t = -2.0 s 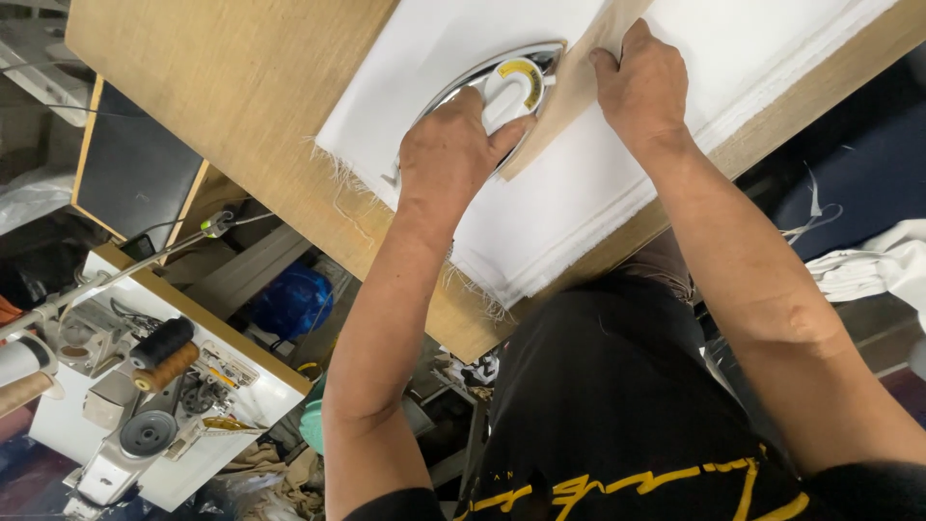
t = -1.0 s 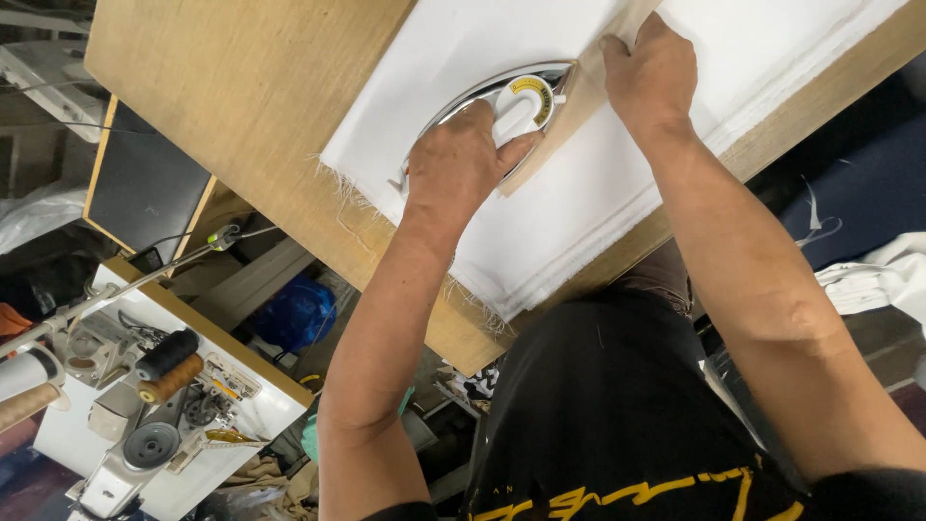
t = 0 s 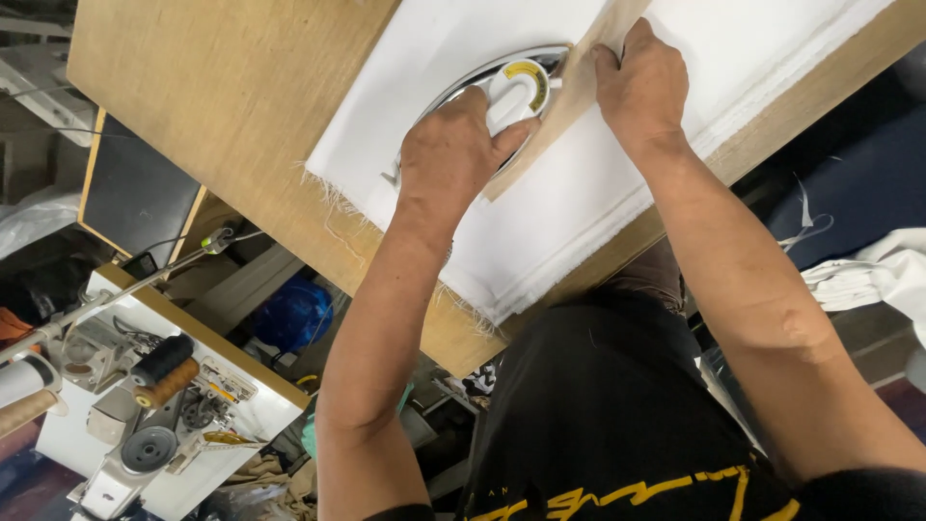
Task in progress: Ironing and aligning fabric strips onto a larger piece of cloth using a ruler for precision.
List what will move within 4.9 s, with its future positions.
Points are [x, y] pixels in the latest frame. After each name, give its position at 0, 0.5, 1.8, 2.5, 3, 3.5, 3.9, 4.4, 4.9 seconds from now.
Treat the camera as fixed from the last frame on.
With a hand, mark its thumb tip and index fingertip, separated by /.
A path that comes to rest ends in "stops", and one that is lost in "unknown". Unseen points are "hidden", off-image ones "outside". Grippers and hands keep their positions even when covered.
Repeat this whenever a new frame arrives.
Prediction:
white and chrome clothes iron: [485, 109] [495, 107] [511, 75] [524, 74] [532, 56] [545, 36] [556, 31] [561, 30] [567, 28]
long beige fabric strip: [573, 90] [587, 74] [593, 71] [607, 60] [607, 60] [616, 53] [622, 53] [634, 44] [626, 49]
left hand: [536, 129]/[475, 126] [544, 127]/[481, 125] [564, 94]/[496, 91] [575, 97]/[510, 93] [583, 79]/[514, 76] [601, 58]/[529, 56] [613, 57]/[540, 51] [612, 53]/[541, 35] [623, 56]/[549, 45]
right hand: [602, 46]/[626, 62] [611, 19]/[629, 39] [629, 14]/[653, 32] outside outside outside outside outside outside

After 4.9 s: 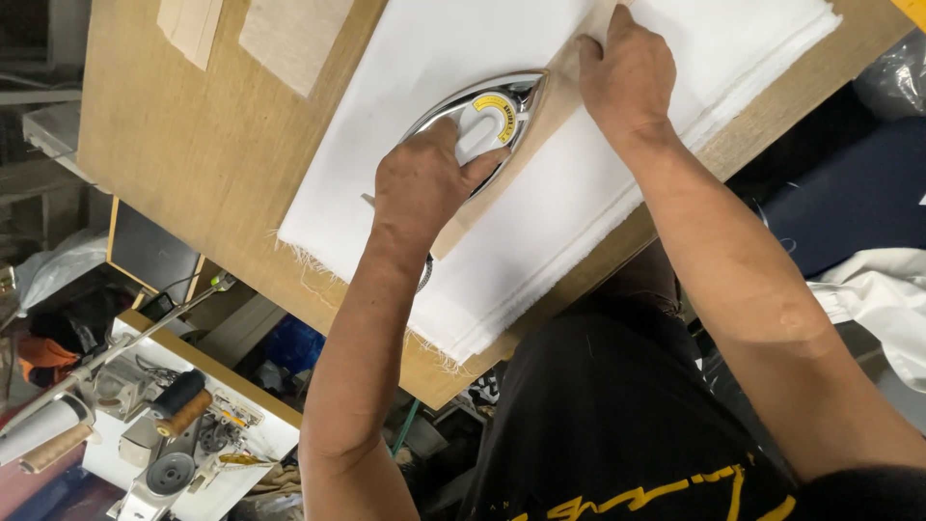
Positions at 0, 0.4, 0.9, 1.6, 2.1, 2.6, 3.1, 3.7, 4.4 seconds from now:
white and chrome clothes iron: [460, 136] [466, 121] [467, 120] [474, 109] [478, 107] [488, 93] [496, 79] [501, 83] [510, 73]
long beige fabric strip: [538, 127] [542, 120] [544, 120] [549, 115] [552, 115] [561, 103] [566, 94] [571, 95] [575, 90]
left hand: [508, 158]/[450, 147] [514, 139]/[452, 131] [517, 140]/[456, 137] [525, 127]/[460, 122] [529, 130]/[466, 124] [538, 115]/[473, 108] [548, 98]/[480, 93] [552, 104]/[485, 94] [563, 95]/[497, 91]
right hand: [587, 36]/[609, 46] [590, 38]/[614, 50] [581, 48]/[610, 60] [588, 48]/[607, 57] [611, 18]/[634, 34] [610, 19]/[634, 37] [608, 18]/[632, 37] outside outside/[662, 11]

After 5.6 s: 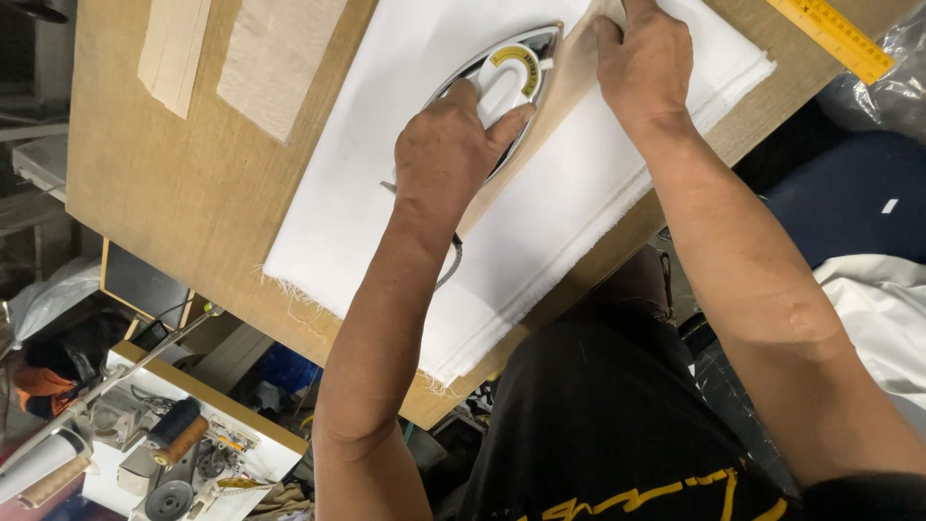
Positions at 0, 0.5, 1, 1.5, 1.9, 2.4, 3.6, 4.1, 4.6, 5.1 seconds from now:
white and chrome clothes iron: [480, 98] [489, 92] [494, 87] [492, 89] [501, 76] [507, 69] [520, 75] [543, 89] [544, 86] [537, 96]
long beige fabric strip: [551, 107] [555, 106] [558, 108] [559, 107] [564, 97] [568, 97] [452, 193] stops
yellow ruler: [817, 20] [817, 20] [817, 20] [817, 20] [817, 20] [817, 20] [817, 20] [817, 20] [817, 20] outside
left hand: [530, 115]/[465, 113] [541, 112]/[475, 108] [544, 111]/[480, 106] [542, 112]/[476, 104] [551, 100]/[488, 99] [559, 95]/[496, 95] [602, 73]/[531, 88] [630, 67]/[567, 69] [634, 65]/[573, 65] [624, 79]/[563, 104]
right hand: [607, 19]/[614, 5] [602, 17]/[619, 2] [600, 101]/[587, 84] [603, 1]/[631, 14] [617, 4]/[635, 18] [617, 2]/[636, 18] [733, 27]/outside [709, 46]/[717, 5] [728, 33]/outside outside

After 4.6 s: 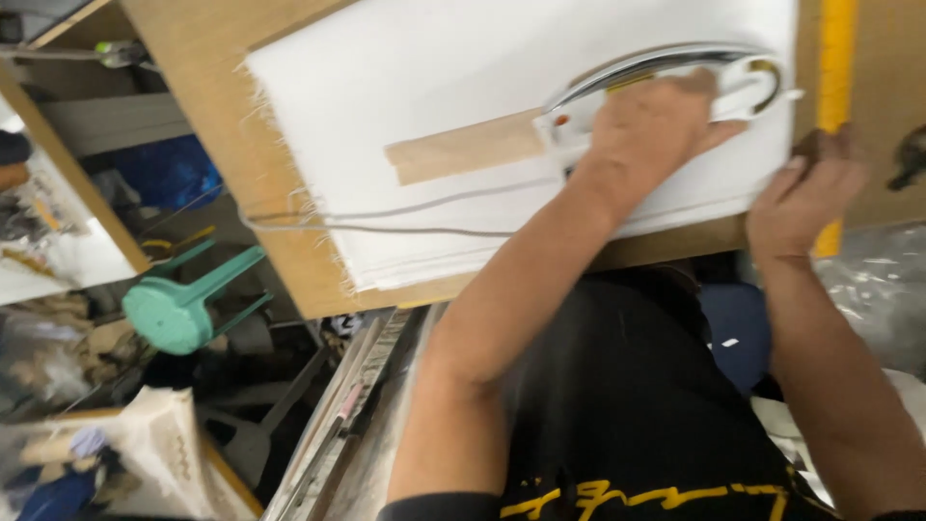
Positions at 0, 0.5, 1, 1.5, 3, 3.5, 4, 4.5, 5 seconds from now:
white and chrome clothes iron: [663, 95] [664, 100] [665, 99] [645, 120] [544, 185] [469, 83] [474, 116] [473, 116] [476, 123]
yellow ruler: [835, 94] [828, 122] [878, 73] [829, 38] [756, 45] [761, 43] [738, 50] [735, 57] [750, 45]
left hand: [742, 133]/[696, 97] [735, 139]/[675, 122] [740, 139]/[677, 127] [719, 143]/[653, 135] [592, 213]/[537, 207] [522, 97]/[467, 100] [523, 144]/[466, 131] [523, 150]/[462, 127] [526, 148]/[469, 138]
right hand: [802, 160]/[823, 132] [821, 148]/[858, 122] [885, 107]/[898, 83] [819, 54]/[836, 7] [711, 100]/[717, 46] [702, 102]/[722, 50] [691, 100]/[715, 50] [684, 106]/[712, 52] [692, 102]/[719, 46]

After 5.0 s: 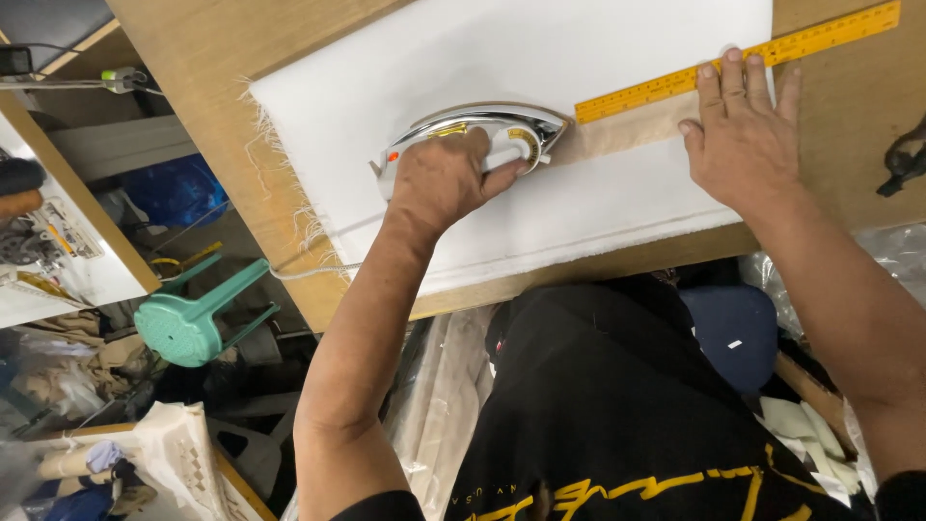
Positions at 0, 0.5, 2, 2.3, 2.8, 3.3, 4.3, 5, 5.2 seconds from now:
white and chrome clothes iron: [473, 146] [470, 154] [364, 227] [330, 161] [377, 155] [379, 159] [380, 169] [321, 209] [307, 219]
yellow ruler: [738, 64] [730, 67] [604, 108] [605, 108] [607, 107] [601, 107] [612, 106] [525, 126] [501, 133]
left hand: [522, 169]/[467, 160] [519, 178]/[467, 168] [404, 239]/[368, 239] [375, 175]/[341, 178] [417, 182]/[373, 166] [414, 187]/[370, 173] [424, 192]/[380, 183] [364, 227]/[323, 225] [351, 236]/[311, 237]
right hand: [683, 120]/[708, 64] [680, 117]/[705, 66] [564, 154]/[589, 103] [565, 155]/[590, 104] [563, 153]/[589, 104] [566, 150]/[585, 101] [582, 142]/[607, 96] [500, 164]/[509, 119] [478, 170]/[485, 128]

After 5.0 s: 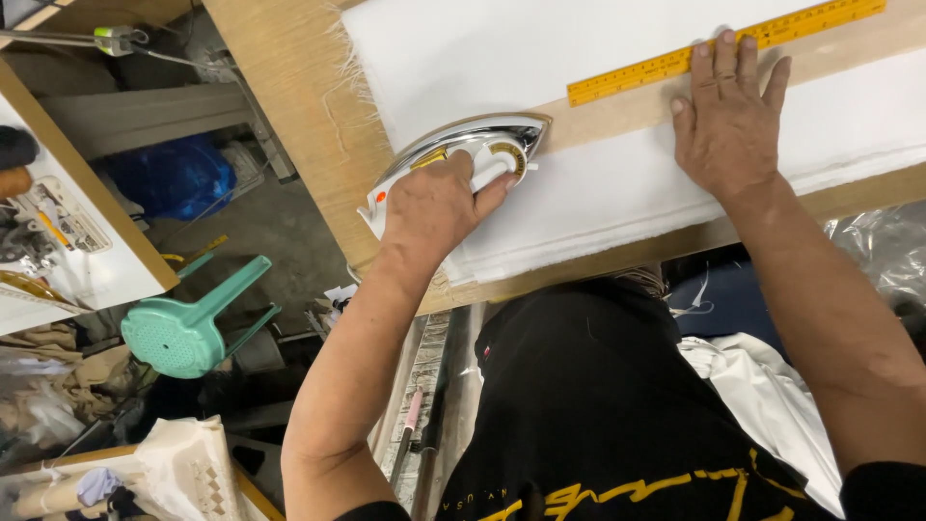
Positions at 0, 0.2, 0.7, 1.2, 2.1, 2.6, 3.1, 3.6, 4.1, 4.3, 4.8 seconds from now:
white and chrome clothes iron: [456, 162] [439, 174] [415, 191] [471, 105] [450, 174] [409, 196] [293, 61] outside outside stops
yellow ruler: [726, 48] [694, 59] [689, 63] [768, 57] [680, 63] [618, 85] [607, 88] [610, 94] [606, 95] [610, 95] [634, 102]
left hand: [512, 182]/[454, 183] [495, 193]/[438, 199] [450, 209]/[404, 209] [534, 128]/[476, 120] [504, 201]/[449, 197] [445, 224]/[404, 220] [259, 115]/[220, 107] outside [235, 29]/[225, 30] [318, 109]/[273, 95] [542, 167]/[531, 138]
right hand: [678, 100]/[702, 42] [649, 109]/[669, 54] [646, 108]/[670, 52] [729, 96]/[752, 46] [637, 107]/[655, 55] [576, 134]/[596, 81] [562, 143]/[583, 89] [568, 150]/[586, 97] [568, 152]/[584, 101] [570, 152]/[585, 99] [586, 165]/[593, 114]

